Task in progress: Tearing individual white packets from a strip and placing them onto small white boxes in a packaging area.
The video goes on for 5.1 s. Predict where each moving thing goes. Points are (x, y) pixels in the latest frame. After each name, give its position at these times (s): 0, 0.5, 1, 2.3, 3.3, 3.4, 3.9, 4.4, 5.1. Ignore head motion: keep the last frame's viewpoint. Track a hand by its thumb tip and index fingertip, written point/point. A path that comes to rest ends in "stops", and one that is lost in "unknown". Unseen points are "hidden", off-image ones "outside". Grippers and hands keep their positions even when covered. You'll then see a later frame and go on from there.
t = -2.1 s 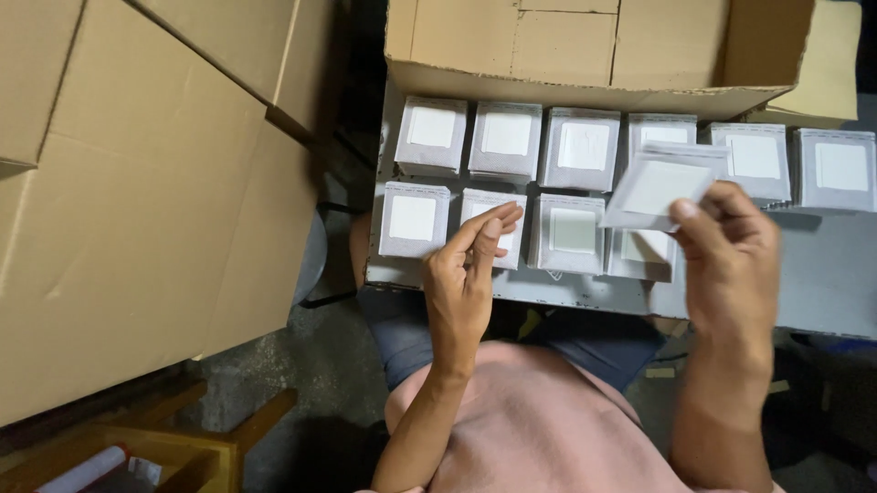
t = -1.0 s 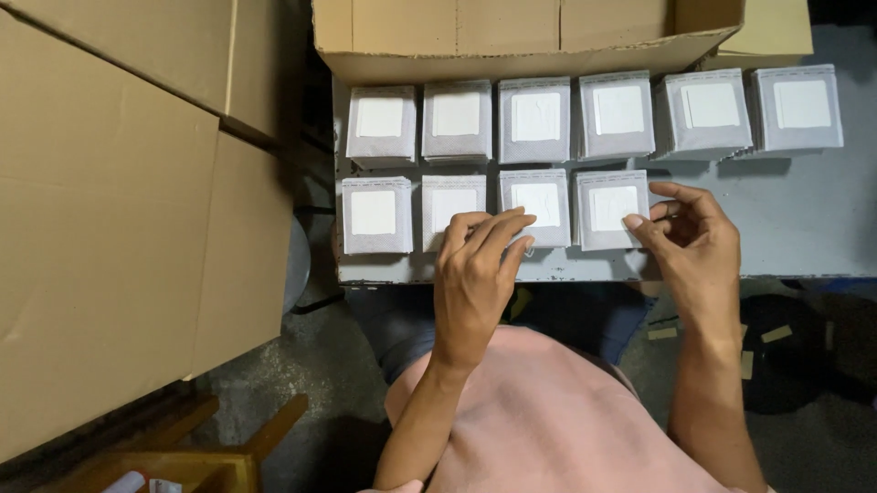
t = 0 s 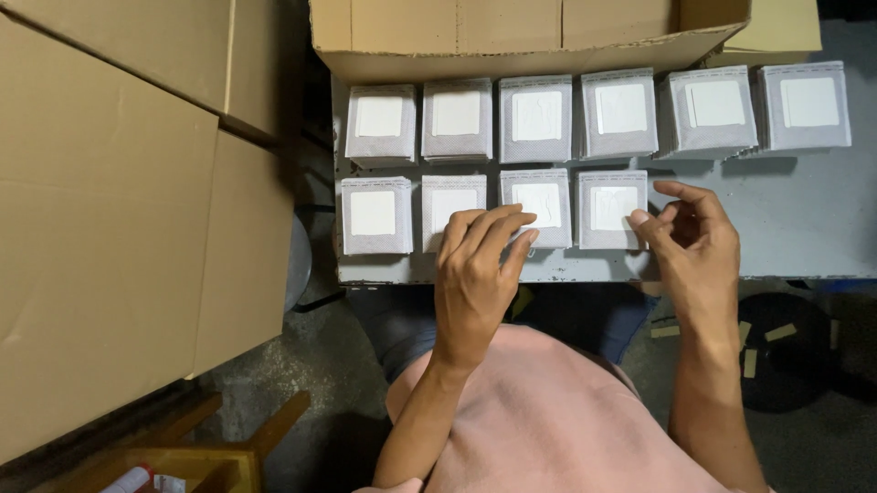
white square packet: hidden outside outside outside outside outside (468, 128) (484, 153) (466, 204)
left hand: (533, 233)/(531, 216) (491, 189)/(482, 171) outside outside outside outside (470, 133)/(456, 113) (461, 162)/(458, 156) (439, 174)/(456, 171)
right hand: (640, 215)/(656, 189) (639, 181)/(663, 139) (507, 62)/(511, 9) outside outside outside (477, 85)/(483, 70) (487, 131)/(490, 123) (477, 163)/(477, 154)

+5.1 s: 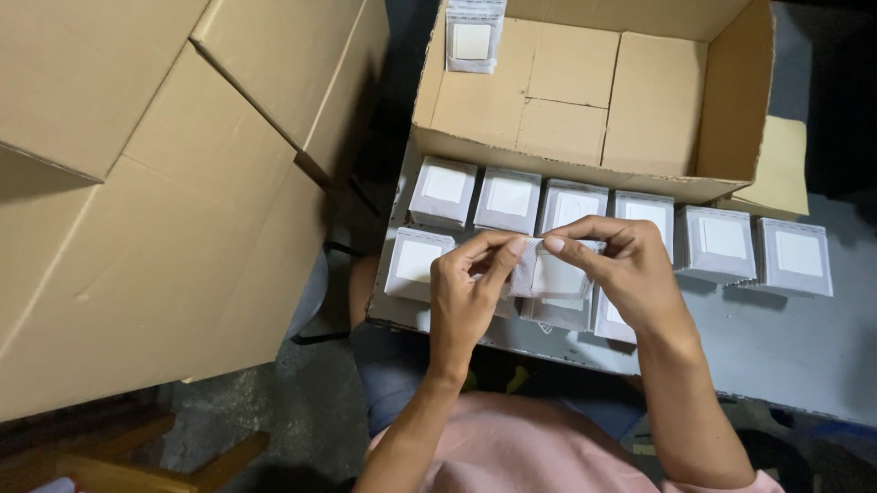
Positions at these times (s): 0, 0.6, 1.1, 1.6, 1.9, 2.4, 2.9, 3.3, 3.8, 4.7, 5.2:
white square packet: (548, 270) (552, 272) (546, 267) (566, 264) (563, 269) (562, 256) (551, 268) (550, 285) (559, 278) (536, 256) (535, 263)
left hand: (522, 244)/(531, 244) (503, 229)/(522, 236) (523, 240)/(524, 248) (538, 253)/(531, 256) (538, 255)/(531, 267) (533, 261)/(530, 268) (536, 266)/(527, 271) (531, 263)/(531, 281) (545, 278)/(537, 286) (529, 270)/(494, 223) (524, 265)/(517, 268)
right hand: (546, 242)/(546, 235) (546, 243)/(545, 239) (572, 235)/(567, 238) (568, 252)/(571, 240) (560, 263)/(565, 247) (561, 252)/(581, 222) (548, 272)/(549, 256) (560, 252)/(557, 270) (572, 253)/(570, 251) (587, 261)/(573, 248) (546, 288)/(567, 236)

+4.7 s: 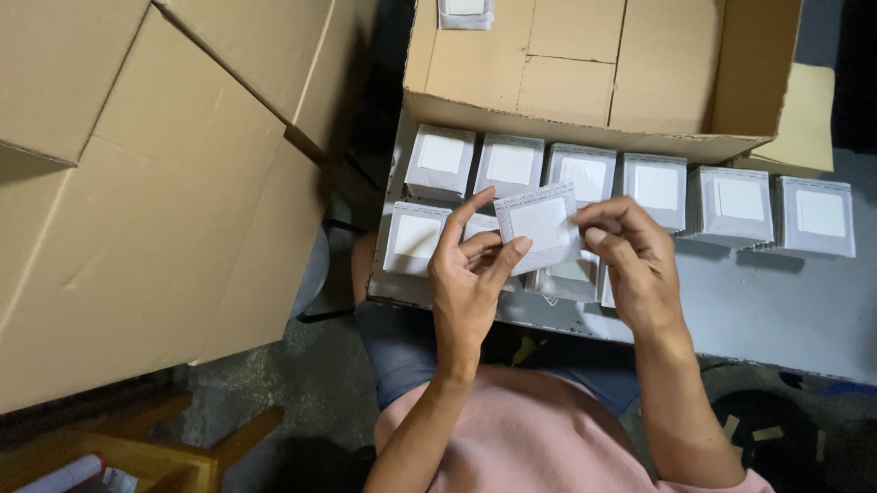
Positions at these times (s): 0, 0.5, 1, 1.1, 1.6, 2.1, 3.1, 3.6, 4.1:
white square packet: (539, 227) (538, 235) (550, 243) (547, 245) (562, 241) (572, 239) (556, 253) (554, 274) (606, 252)
left hand: (531, 242)/(493, 193) (526, 238)/(519, 240) (538, 248)/(530, 239) (531, 245)/(524, 243) (545, 252)/(539, 248) (561, 268)/(549, 261) (532, 249)/(532, 236) (519, 244)/(534, 245) (563, 277)/(557, 255)
right hand: (593, 230)/(579, 217) (550, 261)/(572, 204) (562, 245)/(569, 233) (557, 251)/(566, 234) (581, 230)/(583, 230) (589, 232)/(593, 229) (570, 255)/(577, 249) (562, 275)/(567, 272) (620, 262)/(632, 248)

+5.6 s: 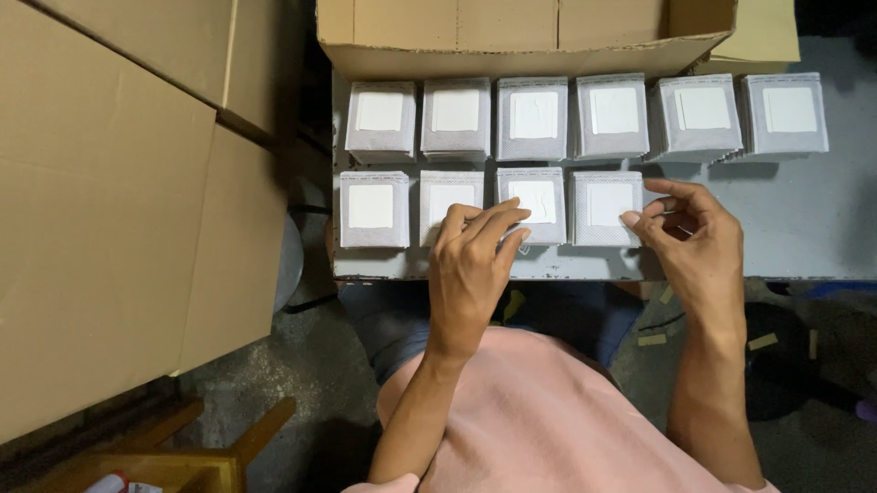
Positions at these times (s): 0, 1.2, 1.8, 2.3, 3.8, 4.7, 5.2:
white square packet: outside outside outside outside hidden (389, 152) (451, 180)
left hand: (526, 233)/(525, 209) (390, 0)/outside outside outside (468, 53)/(479, 65) (430, 120)/(459, 127) (463, 141)/(483, 160)
right hand: (626, 218)/(646, 187) (536, 64)/(543, 33) outside outside (499, 51)/(510, 44) (536, 116)/(538, 85) (520, 132)/(518, 139)

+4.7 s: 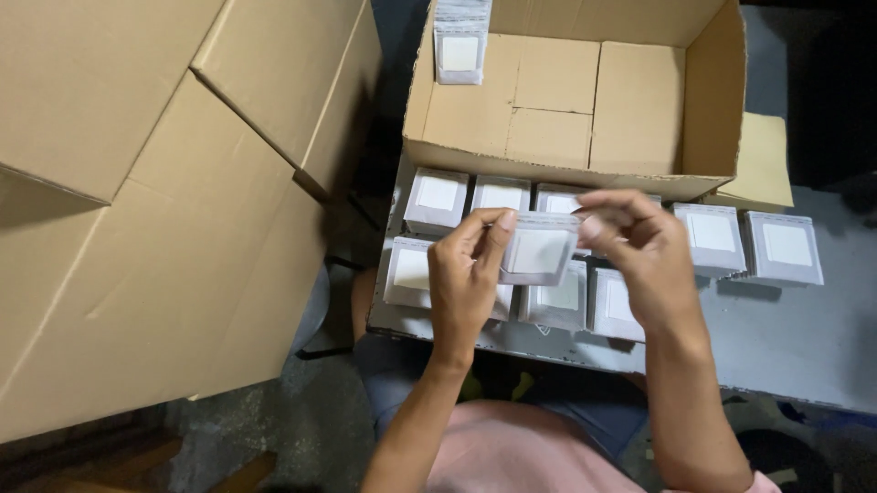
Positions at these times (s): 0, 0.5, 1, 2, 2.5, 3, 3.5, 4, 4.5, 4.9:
white square packet: (539, 249) (545, 266) (554, 259) (528, 253) (517, 249) (544, 285) (534, 289) (533, 291) (528, 296) (532, 286)
left hand: (503, 216)/(520, 223) (524, 234)/(535, 250) (556, 285)/(543, 280) (516, 272)/(509, 284) (501, 264)/(499, 274) (494, 267)/(504, 243) (526, 286)/(514, 259) (517, 276)/(518, 270) (504, 271)/(513, 275) (528, 282)/(518, 267)
right hand: (579, 223)/(581, 201) (564, 233)/(561, 237) (566, 243)/(572, 242) (531, 269)/(539, 239) (534, 267)/(519, 259) (533, 295)/(546, 285) (543, 272)/(559, 237) (536, 270)/(552, 237) (542, 267)/(561, 235) (533, 266)/(552, 229)

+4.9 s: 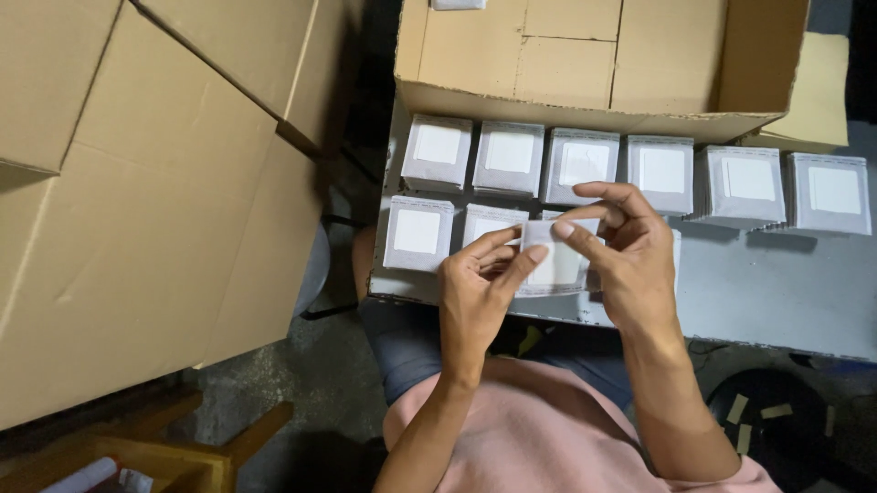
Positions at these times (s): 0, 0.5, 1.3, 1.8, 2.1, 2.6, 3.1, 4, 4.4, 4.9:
white square packet: (554, 257) (549, 246) (561, 246) (570, 236) (562, 233) (561, 235) (570, 237) (729, 253) (664, 262) (655, 263)
left hand: (546, 250)/(534, 230) (534, 242)/(520, 230) (517, 236)/(500, 209) (567, 269)/(540, 227) (541, 241)/(540, 248) (543, 242)/(535, 244) (553, 255)/(531, 243) (570, 263)/(566, 243) (578, 279)/(578, 255) (577, 279)/(576, 256)
right hand: (553, 230)/(575, 185) (553, 246)/(571, 194) (548, 259)/(563, 199) (557, 251)/(581, 217) (559, 261)/(579, 234) (563, 269)/(580, 228) (577, 262)/(597, 225) (747, 270)/(776, 241) (684, 276)/(703, 248) (675, 277)/(696, 248)

